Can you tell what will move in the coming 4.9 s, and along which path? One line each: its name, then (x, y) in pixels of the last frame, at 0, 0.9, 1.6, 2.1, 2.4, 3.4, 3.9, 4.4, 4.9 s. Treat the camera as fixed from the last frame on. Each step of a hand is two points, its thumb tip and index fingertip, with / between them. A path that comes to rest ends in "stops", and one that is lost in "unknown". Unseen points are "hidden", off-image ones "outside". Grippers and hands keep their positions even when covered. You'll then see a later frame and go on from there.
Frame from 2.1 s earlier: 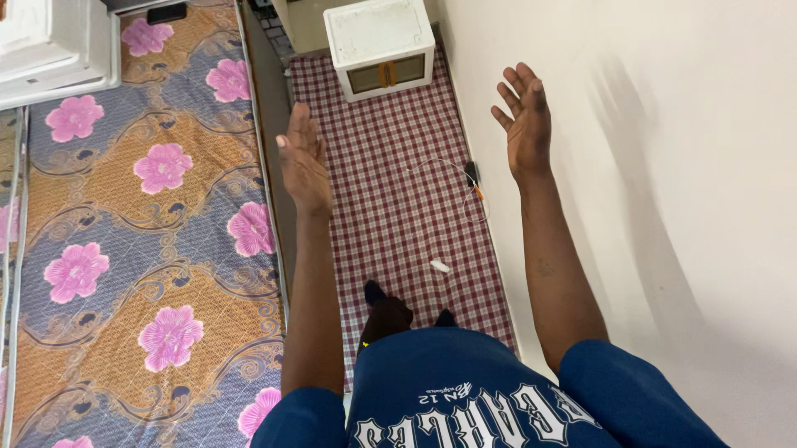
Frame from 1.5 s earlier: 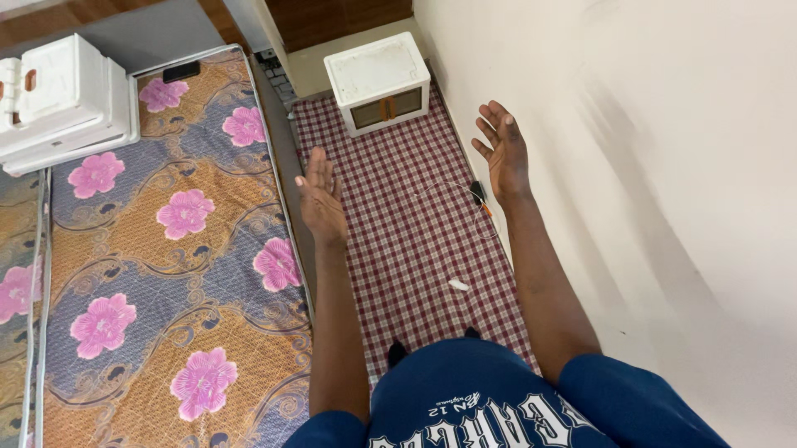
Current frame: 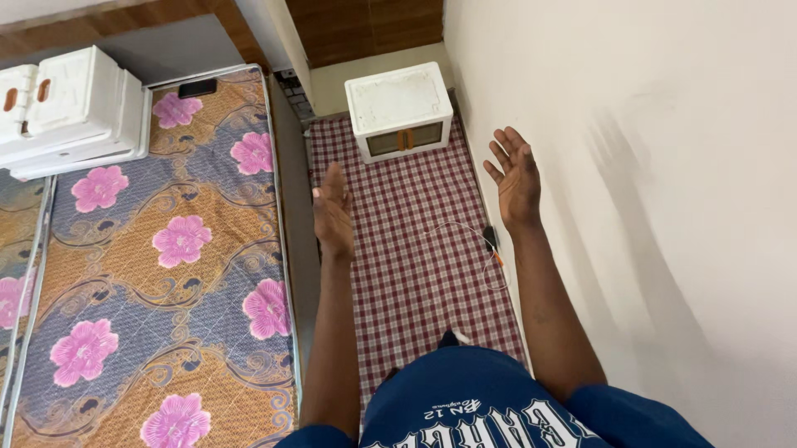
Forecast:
white plastic storage box with orange door handles: (401, 127) (401, 127) (401, 127) (401, 127) (401, 127) (401, 127) (401, 127) (419, 113) (428, 121)
white rectangular plastic lid: (397, 98) (397, 98) (397, 98) (397, 98) (397, 98) (397, 98) (397, 98) (417, 84) (425, 94)
left hand: (317, 193)/(332, 165) (351, 153)/(358, 131) (338, 105)/(352, 88) (317, 91)/(334, 77) (324, 78)/(340, 67) (379, 57)/(388, 62) (372, 71)/(374, 80) (376, 96)/(365, 104) (382, 118)/(371, 114)
right hand: (528, 149)/(509, 129) (540, 119)/(519, 109) (528, 79)/(519, 70) (499, 70)/(498, 61) (497, 56)/(496, 51) (511, 25)/(507, 31) (483, 47)/(486, 57) (471, 76)/(484, 75) (478, 87)/(485, 94)

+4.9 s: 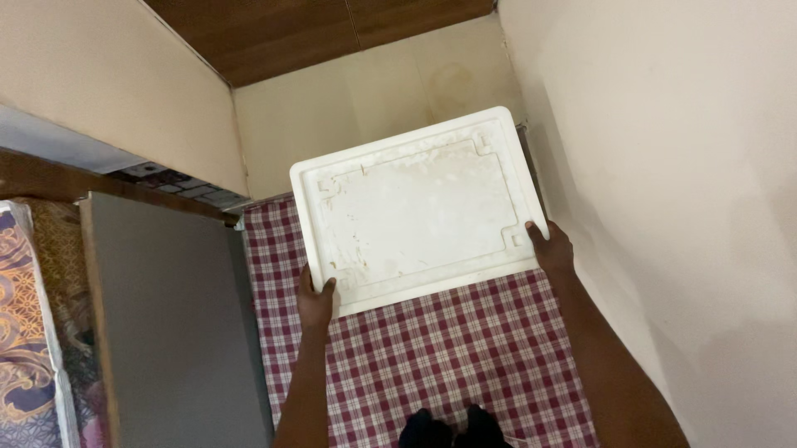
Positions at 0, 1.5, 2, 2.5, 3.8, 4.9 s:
white plastic storage box with orange door handles: (418, 219) (270, 257) outside outside outside outside
white rectangular plastic lid: (418, 212) (211, 294) outside outside outside outside
left hand: (333, 281)/(311, 264) outside outside outside outside outside
right hand: (527, 224)/(535, 224) (520, 257)/(524, 214) (292, 409)/(297, 348) outside outside outside

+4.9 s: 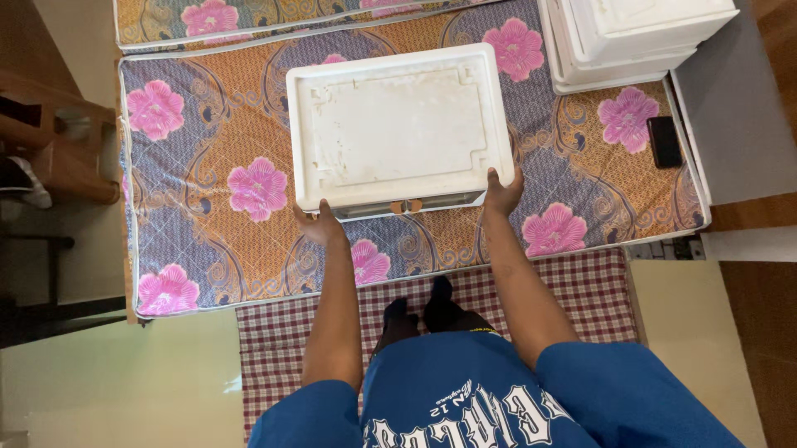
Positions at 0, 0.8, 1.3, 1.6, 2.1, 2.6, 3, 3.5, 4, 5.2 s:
white plastic storage box with orange door handles: (402, 152) (380, 167) stops
left hand: (324, 200)/(293, 203) (333, 196)/(323, 203) (352, 199)/(350, 200) (352, 199)/(352, 197) (350, 197)/(350, 199) (347, 194)/(345, 199) (345, 191)/(348, 194) (320, 187)/(346, 190) (318, 186)/(350, 190) (311, 191)/(345, 186)
right hand: (490, 168)/(513, 163) (464, 187)/(464, 186) (423, 196)/(420, 197) (419, 196)/(415, 196) (416, 198)/(413, 199) (421, 189)/(418, 193) (423, 190)/(421, 194) (420, 192)/(415, 199) (437, 188)/(434, 191) (461, 169)/(460, 171)

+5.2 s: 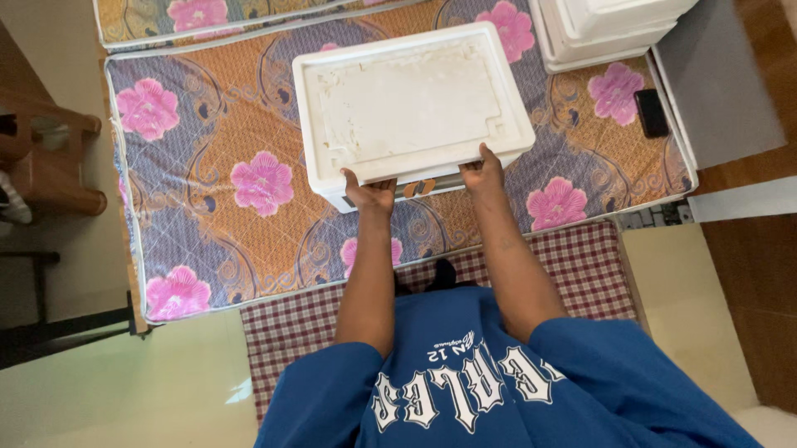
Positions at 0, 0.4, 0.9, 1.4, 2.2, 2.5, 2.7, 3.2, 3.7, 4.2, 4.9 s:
left hand: (340, 170)/(369, 166) (343, 169)/(368, 166) (330, 165)/(329, 165) (334, 175)/(326, 169) stops
right hand: (483, 142)/(479, 145) (478, 146)/(477, 146) (508, 132)/(509, 129) (509, 135)/(510, 130) (506, 139)/(511, 139) stops

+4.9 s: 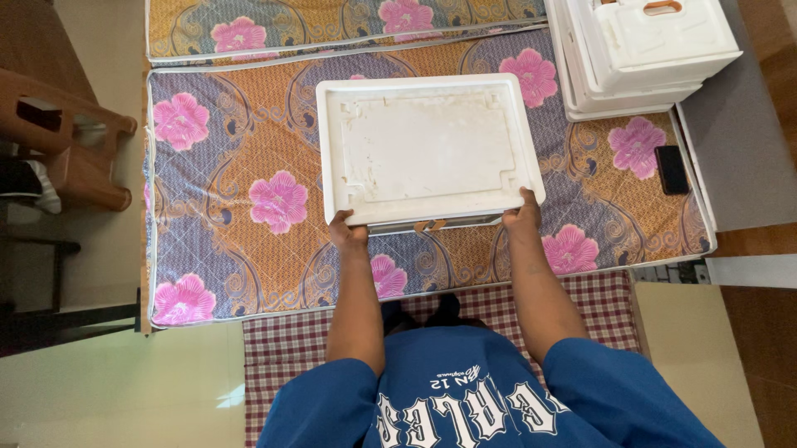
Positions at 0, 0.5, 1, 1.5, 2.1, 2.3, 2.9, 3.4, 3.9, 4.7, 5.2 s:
left hand: (351, 211)/(342, 199) (348, 209)/(340, 197) (344, 210)/(339, 203) (341, 206)/(336, 200) (340, 206)/(334, 203) (340, 206)/(334, 201) (339, 206)/(335, 200) (340, 205)/(335, 200) (341, 206)/(335, 199) (335, 206)/(336, 192) (373, 196)/(363, 180)
right hand: (522, 183)/(527, 185) (535, 182)/(533, 175) (536, 179)/(532, 174) (533, 180)/(528, 173) (534, 181)/(529, 174) (533, 182)/(529, 172) (533, 184)/(529, 174) (533, 184)/(529, 175) (532, 185)/(529, 176) (545, 190)/(533, 171) (526, 177)/(524, 162)

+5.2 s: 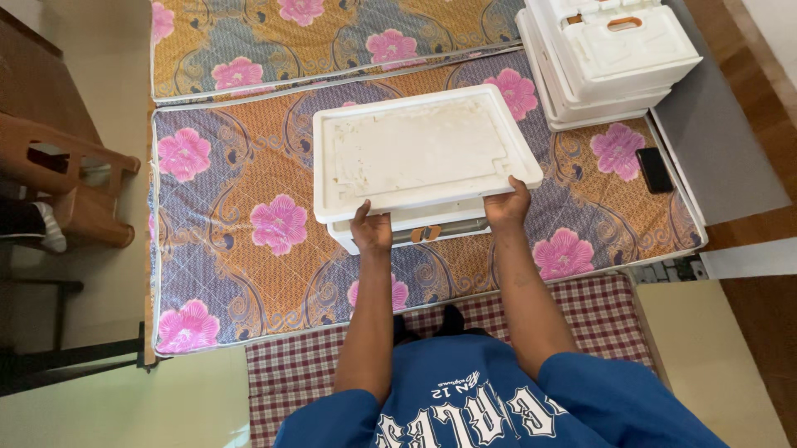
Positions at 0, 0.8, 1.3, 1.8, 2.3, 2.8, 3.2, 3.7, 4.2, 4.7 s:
white rectangular plastic lid: (421, 151) (419, 122) (431, 103) (432, 98) (446, 100) (531, 110) (610, 118) (669, 117) (694, 92) (694, 43)
left hand: (369, 203)/(359, 190) (386, 173)/(368, 163) (413, 165)/(400, 165) (400, 160)/(392, 152) (379, 155)/(383, 142) (440, 161)/(444, 152) (547, 178)/(529, 145) (618, 196)/(601, 169) (636, 186)/(625, 164) (619, 130)/(614, 106)
right hand: (511, 178)/(508, 165) (508, 148)/(505, 144) (523, 162)/(521, 149) (567, 192)/(546, 163) (587, 199)/(565, 177) (634, 226)/(617, 191) (690, 239)/(669, 205) (728, 239)/(706, 203) (726, 212)/(712, 182) (742, 154)/(725, 138)

